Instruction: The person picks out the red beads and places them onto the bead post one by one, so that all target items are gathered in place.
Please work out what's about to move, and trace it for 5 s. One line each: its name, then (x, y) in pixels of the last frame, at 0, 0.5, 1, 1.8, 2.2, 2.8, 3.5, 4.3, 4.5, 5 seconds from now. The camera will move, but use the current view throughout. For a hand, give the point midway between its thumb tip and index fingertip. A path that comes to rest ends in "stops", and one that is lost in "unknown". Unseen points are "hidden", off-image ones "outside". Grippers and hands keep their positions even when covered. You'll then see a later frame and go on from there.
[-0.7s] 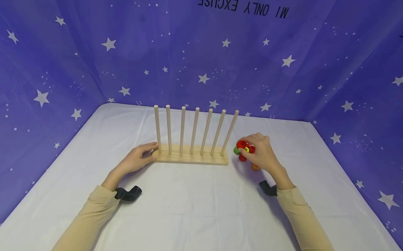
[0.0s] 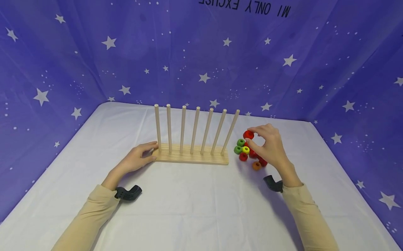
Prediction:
red round wooden bead: (249, 135) (249, 127) (250, 116) (246, 109) (242, 109) (237, 112) (235, 119) (228, 138) (226, 141) (223, 148)
right hand: (247, 136) (248, 127) (248, 117) (244, 109) (240, 109) (235, 113) (234, 119) (226, 140) (224, 143) (222, 149)

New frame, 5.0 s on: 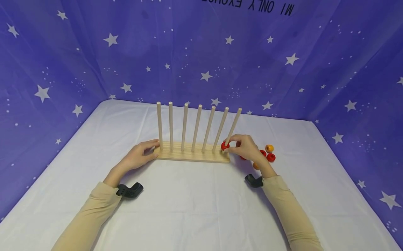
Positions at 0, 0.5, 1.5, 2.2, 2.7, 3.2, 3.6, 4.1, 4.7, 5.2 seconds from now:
right hand: (224, 148) (223, 153) (228, 152) (242, 149) (244, 152) (244, 154) (244, 156) (243, 157) (242, 156) (243, 153)

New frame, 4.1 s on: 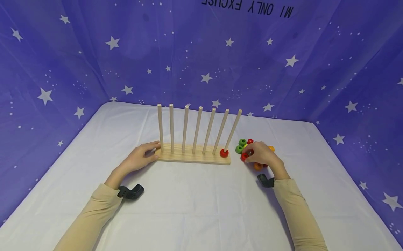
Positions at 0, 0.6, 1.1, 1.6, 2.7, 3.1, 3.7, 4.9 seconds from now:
red round wooden bead: (244, 157) (245, 156) (245, 152) (247, 148) (248, 136) (250, 129) (251, 119) (245, 107)
right hand: (244, 158) (243, 157) (244, 154) (245, 149) (246, 137) (248, 131) (250, 119) (243, 108)

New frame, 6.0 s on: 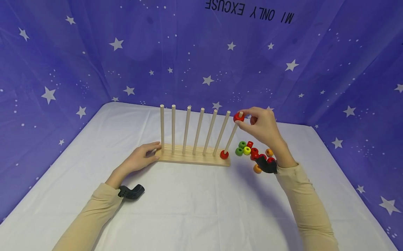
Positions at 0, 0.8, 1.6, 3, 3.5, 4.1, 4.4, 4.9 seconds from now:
red round wooden bead: (239, 117) (235, 127) (230, 139) (226, 151) stops
right hand: (237, 119) (232, 130) (228, 142) (225, 154) (233, 150) (250, 149) (255, 151) (256, 154)

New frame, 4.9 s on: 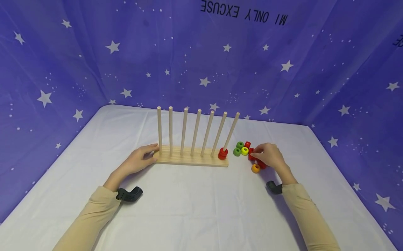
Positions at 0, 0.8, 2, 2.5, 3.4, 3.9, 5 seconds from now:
red ring-shaped wooden bead: (252, 158) (253, 158) (253, 149) (254, 136) (250, 116) (246, 110) (237, 114)
right hand: (253, 154) (251, 158) (253, 150) (252, 138) (248, 116) (245, 110) (236, 113)

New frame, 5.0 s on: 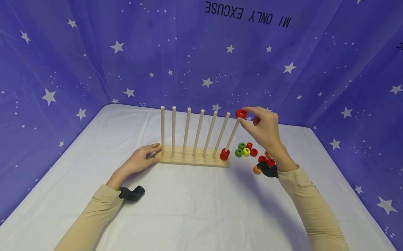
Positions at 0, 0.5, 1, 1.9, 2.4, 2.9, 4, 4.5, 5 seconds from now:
red ring-shaped wooden bead: (241, 114) (239, 119) (236, 126) (230, 140) (228, 145) stops
right hand: (239, 114) (238, 119) (234, 127) (229, 142) (226, 148) (226, 151) (239, 148) (249, 147) (255, 148)

